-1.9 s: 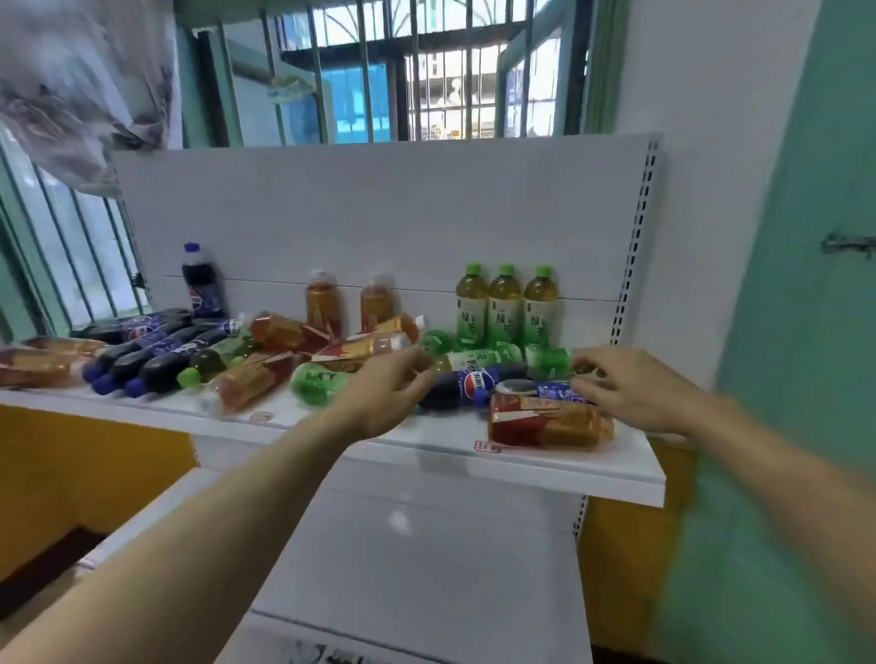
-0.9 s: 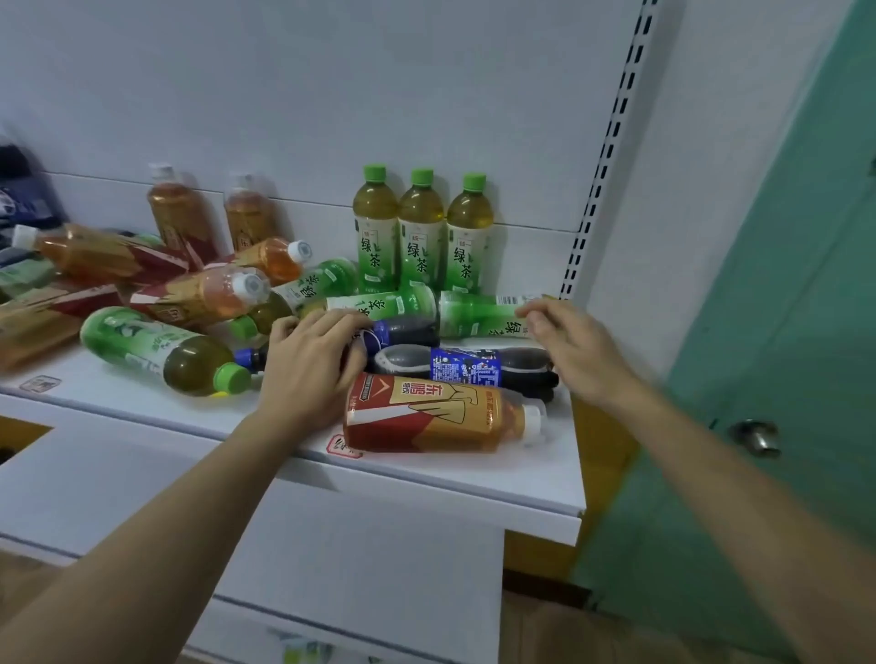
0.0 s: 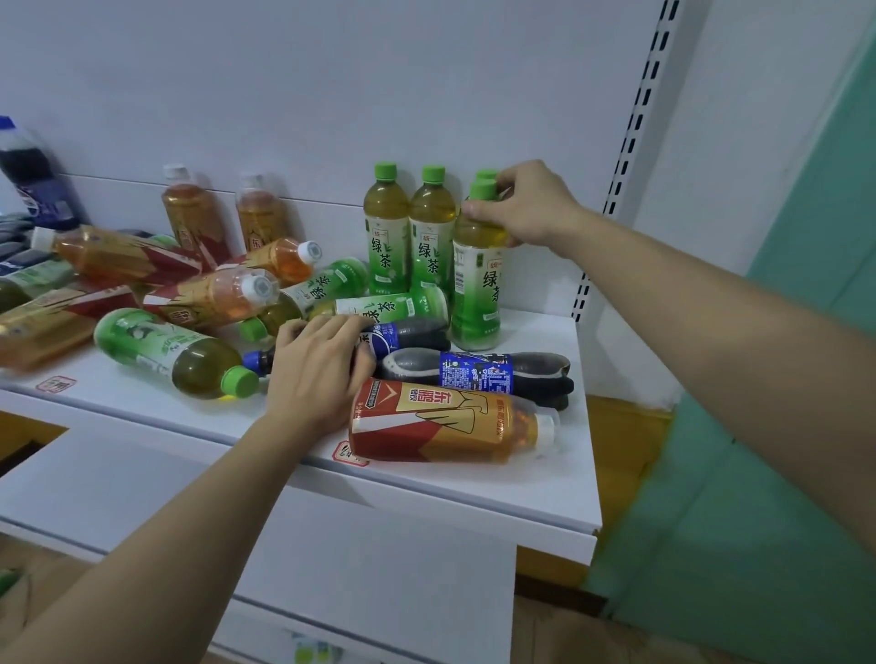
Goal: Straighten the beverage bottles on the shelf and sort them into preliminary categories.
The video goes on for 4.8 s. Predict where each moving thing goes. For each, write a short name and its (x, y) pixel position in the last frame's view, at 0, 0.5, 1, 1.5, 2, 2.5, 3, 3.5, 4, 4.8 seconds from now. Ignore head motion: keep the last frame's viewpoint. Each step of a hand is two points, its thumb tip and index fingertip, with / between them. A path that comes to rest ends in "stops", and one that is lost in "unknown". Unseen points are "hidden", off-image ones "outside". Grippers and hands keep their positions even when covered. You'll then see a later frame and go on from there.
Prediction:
orange energy drink bottle: (448, 423) (448, 423) (478, 405) (454, 375) (445, 367) stops
Pepsi bottle: (474, 372) (474, 372) (474, 372) (474, 372) (492, 379) (493, 305) (502, 280) (489, 277) stops
Pepsi bottle: (386, 338) (386, 338) (386, 338) (386, 338) (386, 338) (386, 338) (386, 338) (386, 338) (386, 338) (346, 281)
left hand: (362, 340)/(364, 329) (363, 338)/(363, 329) (361, 344)/(363, 330) (359, 343)/(362, 330) (360, 341)/(364, 328) (343, 339)/(340, 330) (346, 342)/(343, 330) (348, 302)/(344, 289) (272, 280)/(284, 264) (230, 295)/(257, 296)
right hand: (461, 207)/(479, 205) (503, 379)/(504, 357) (538, 419)/(547, 346) (423, 324)/(435, 260) (496, 405)/(479, 349) (484, 349)/(502, 313) (469, 345)/(496, 312) (541, 227)/(544, 213) (339, 201)/(355, 183) (271, 284)/(304, 228)

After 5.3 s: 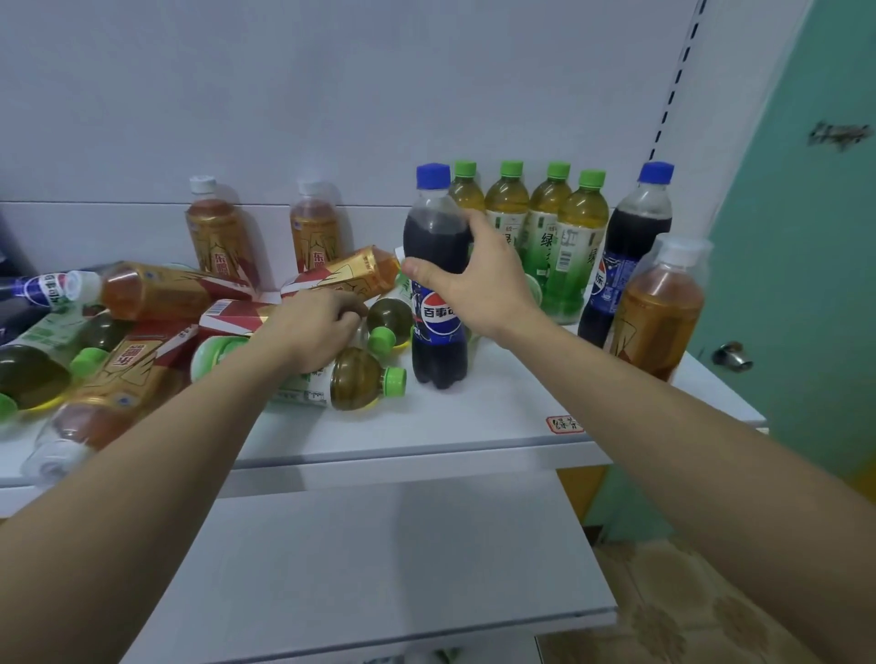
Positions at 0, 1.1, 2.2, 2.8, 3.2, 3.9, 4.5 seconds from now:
green tea bottle: (308, 379) (308, 379) (339, 391) (325, 325) (262, 313) (252, 307) (252, 307)
green tea bottle: (391, 315) (391, 315) (391, 315) (391, 315) (391, 315) (382, 309) (408, 334)
left hand: (350, 309)/(368, 311) (354, 318)/(370, 317) (365, 325)/(368, 319) (246, 350)/(254, 323) (181, 292)/(193, 273) (262, 315)/(269, 313) (268, 361)/(291, 308)
right hand: (403, 260)/(438, 221) (473, 242)/(512, 203) (405, 377)/(409, 380) (308, 219)/(315, 209) (206, 206)/(234, 199) (345, 315)/(359, 289) (375, 314)/(384, 291)

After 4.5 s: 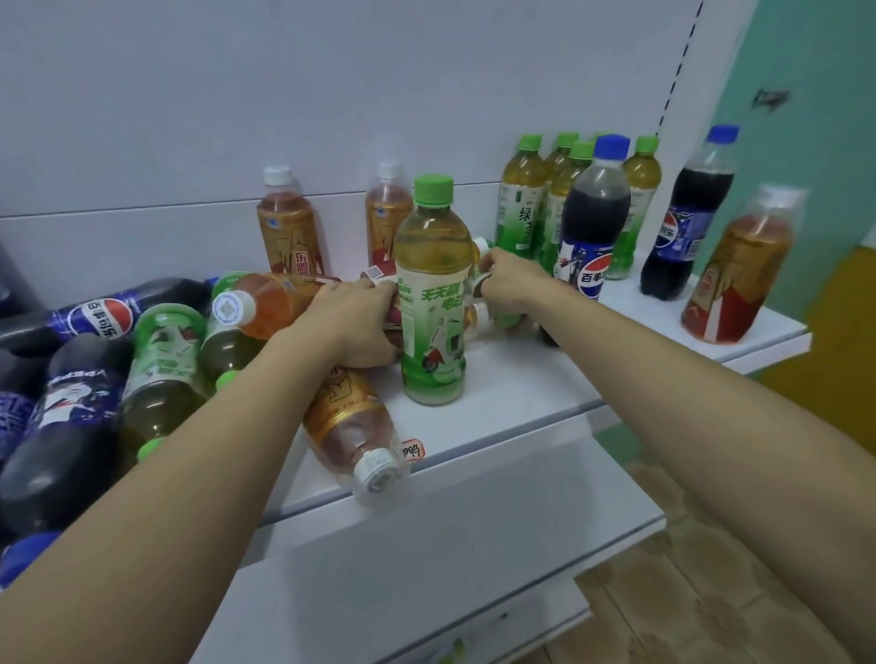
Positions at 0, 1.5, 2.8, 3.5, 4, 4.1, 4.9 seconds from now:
green tea bottle: (504, 308) (532, 230) (603, 214) stops
orange energy drink bottle: (478, 269) (478, 269) (435, 240) (429, 226) stops
orange energy drink bottle: (398, 320) (398, 320) (398, 320) (469, 316) (501, 268) (499, 266) (35, 237)
orange energy drink bottle: (274, 304) (274, 304) (274, 304) (274, 304) (274, 304) (274, 304) (322, 306)
left hand: (406, 353)/(396, 299) (408, 357)/(401, 301) (406, 352)/(405, 313) (400, 352)/(403, 309) (396, 339)/(399, 310) (398, 339)/(399, 312) (363, 250)/(379, 235)
right hand: (488, 291)/(481, 268) (516, 177)/(524, 162) (418, 192)/(406, 179) (451, 310)/(454, 296) (469, 225)/(475, 188) (463, 227)/(458, 180) (433, 112)/(416, 90)

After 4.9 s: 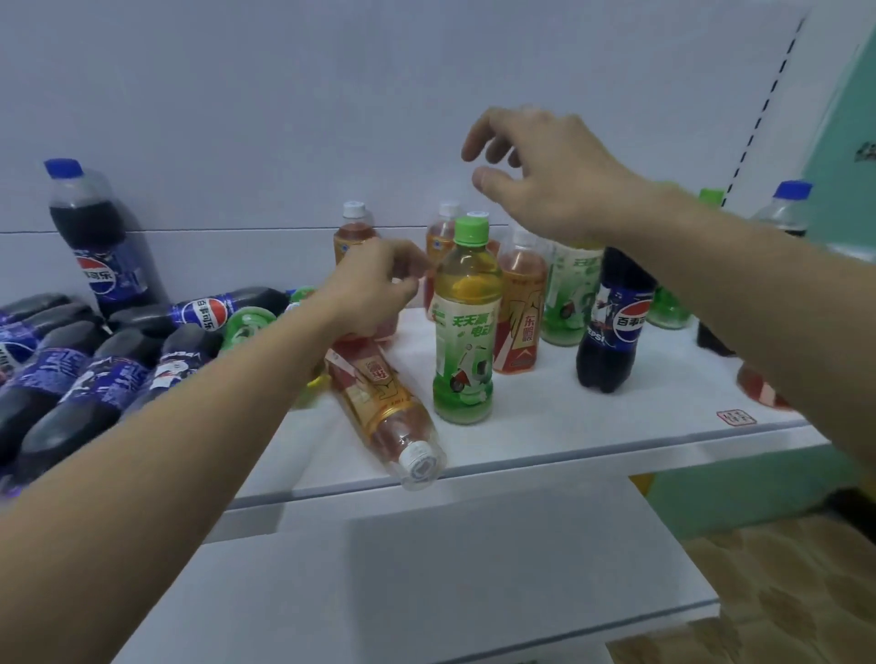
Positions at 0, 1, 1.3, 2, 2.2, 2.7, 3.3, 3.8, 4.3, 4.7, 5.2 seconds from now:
orange energy drink bottle: (372, 322) (314, 301) (366, 290) (274, 280) stops
orange energy drink bottle: (381, 404) (381, 404) (381, 404) (381, 404) (366, 405) (276, 334) (94, 312) stops
green tea bottle: (297, 348) (297, 348) (297, 348) (297, 348) (297, 348) (297, 348) (297, 348) (280, 321) (304, 276) (292, 257) (292, 257)
green tea bottle: (252, 329) (252, 329) (252, 329) (252, 329) (252, 329) (252, 329) (252, 329) (252, 329) (252, 329) (252, 329) (239, 380)
left hand: (412, 277)/(428, 265) (289, 322)/(315, 312) (299, 318)/(322, 307) (304, 321)/(322, 306) (303, 321)/(321, 307) (294, 322)/(315, 308) (275, 341)/(289, 320) (254, 328)/(278, 332) (257, 327)/(280, 317) (233, 321)/(268, 317) (242, 322)/(265, 317)
right hand: (475, 167)/(464, 149) (309, 286)/(320, 253) (371, 233)/(399, 208) (339, 412)/(362, 374) (362, 461)/(390, 393) (317, 299)/(358, 248) (341, 298)/(345, 231) (295, 333)/(306, 314) (280, 202)/(310, 203) (229, 288)/(258, 271) (235, 417)/(264, 400)

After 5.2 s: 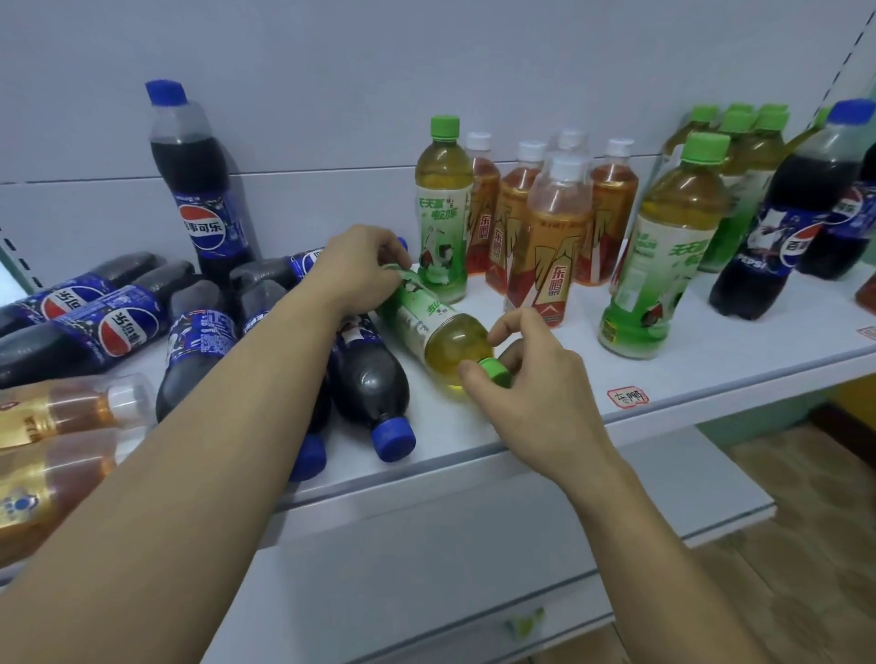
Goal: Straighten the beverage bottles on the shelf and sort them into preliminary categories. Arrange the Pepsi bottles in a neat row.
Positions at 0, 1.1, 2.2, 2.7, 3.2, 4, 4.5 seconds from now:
green tea bottle: (438, 329) (447, 236) (440, 213) stops
Pepsi bottle: (294, 268) (294, 268) (294, 268) (314, 271) (318, 272) (306, 192) (302, 187)
left hand: (389, 271)/(409, 264) (389, 271)/(403, 280) (75, 266)/(98, 272) (167, 276)/(173, 269) (179, 283)/(191, 273) (188, 309)/(197, 284) (202, 296)/(216, 275)
right hand: (462, 366)/(489, 345) (424, 134)/(452, 138) (309, 246)/(310, 228) (315, 238)/(359, 223) (313, 246)/(392, 220) (286, 228)/(331, 170) (307, 250)/(326, 227)

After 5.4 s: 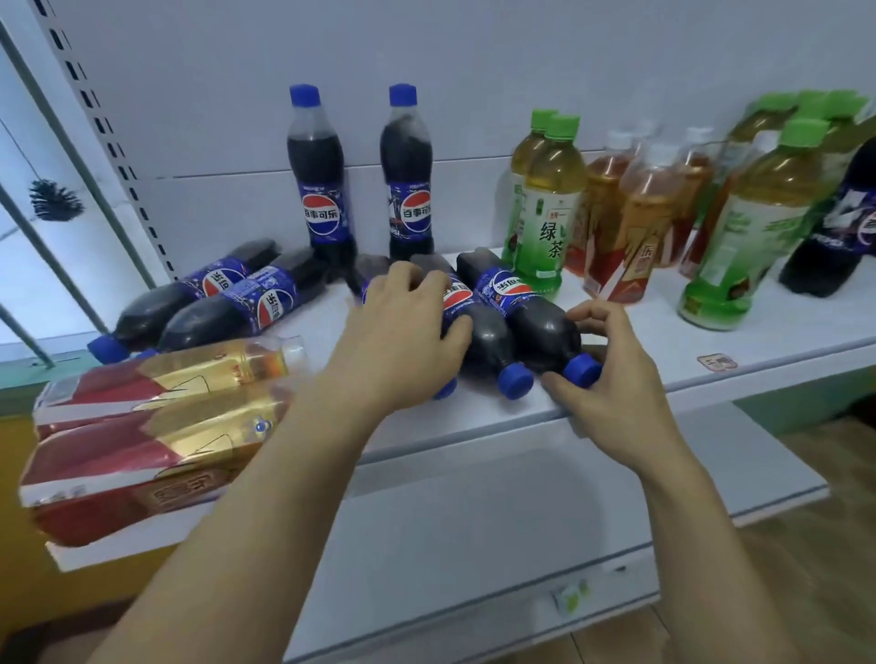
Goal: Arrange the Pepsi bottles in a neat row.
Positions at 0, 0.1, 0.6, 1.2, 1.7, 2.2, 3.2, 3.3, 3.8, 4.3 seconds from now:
Pepsi bottle: (523, 312) (528, 312) (528, 237) (489, 207) (567, 205) stops
Pepsi bottle: (472, 322) (472, 322) (472, 322) (472, 322) (472, 322) (477, 318) (448, 210) (446, 200) stops
Pepsi bottle: (372, 278) (372, 278) (372, 278) (372, 278) (372, 278) (372, 278) (372, 278) (372, 278) (395, 323) (387, 281)
left hand: (462, 315)/(444, 284) (472, 318)/(446, 287) (461, 331)/(447, 310) (450, 336)/(440, 321) (448, 335)/(441, 314) (435, 346)/(436, 316) (422, 334)/(430, 319) (422, 330)/(428, 316) (385, 301)/(392, 277) (271, 329)/(270, 336)
right hand: (548, 381)/(567, 321) (556, 387)/(564, 323) (506, 217)/(513, 180) (472, 121)/(470, 82) (504, 205)/(497, 167) (523, 383)/(462, 337) (433, 125)/(436, 86) (440, 125)/(440, 79) (468, 380)/(401, 317) (375, 307)/(361, 266)

